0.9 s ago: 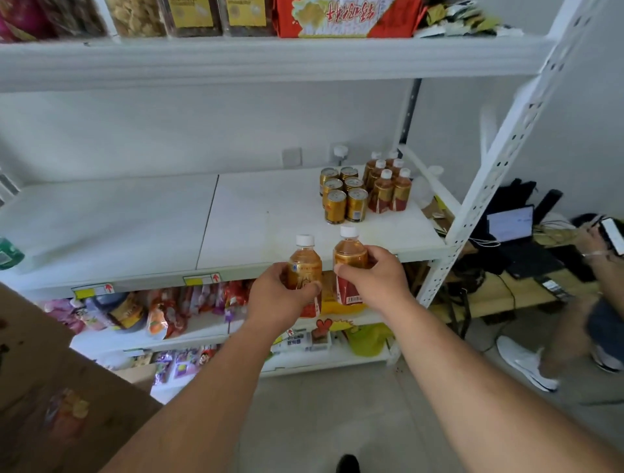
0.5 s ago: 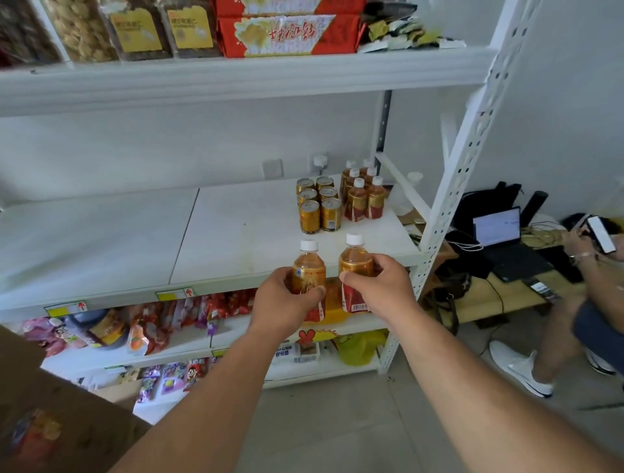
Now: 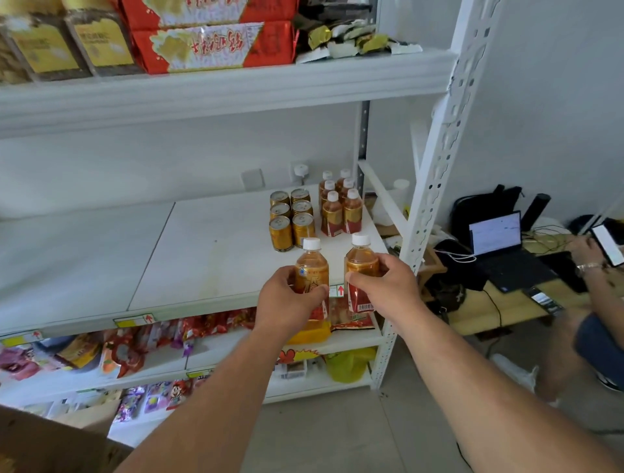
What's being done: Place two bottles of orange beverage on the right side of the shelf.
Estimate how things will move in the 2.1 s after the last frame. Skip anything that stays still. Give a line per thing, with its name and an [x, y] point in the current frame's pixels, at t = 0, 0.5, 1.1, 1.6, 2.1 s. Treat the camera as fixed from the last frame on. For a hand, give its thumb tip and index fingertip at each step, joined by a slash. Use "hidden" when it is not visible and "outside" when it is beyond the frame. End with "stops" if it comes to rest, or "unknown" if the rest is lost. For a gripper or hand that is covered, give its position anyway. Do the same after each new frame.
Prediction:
orange beverage bottle with white cap: [312, 277] [318, 235] [331, 225] [334, 221] [335, 221]
orange beverage bottle with white cap: [362, 272] [355, 236] [360, 226] [357, 222] [356, 220]
left hand: [324, 283]/[304, 271] [329, 241]/[315, 232] [341, 236]/[327, 222] [343, 233]/[330, 216] [344, 230]/[329, 218]
right hand: [347, 273]/[360, 258] [345, 238]/[355, 226] [351, 230]/[361, 215] [349, 225]/[361, 211] [348, 225]/[360, 210]

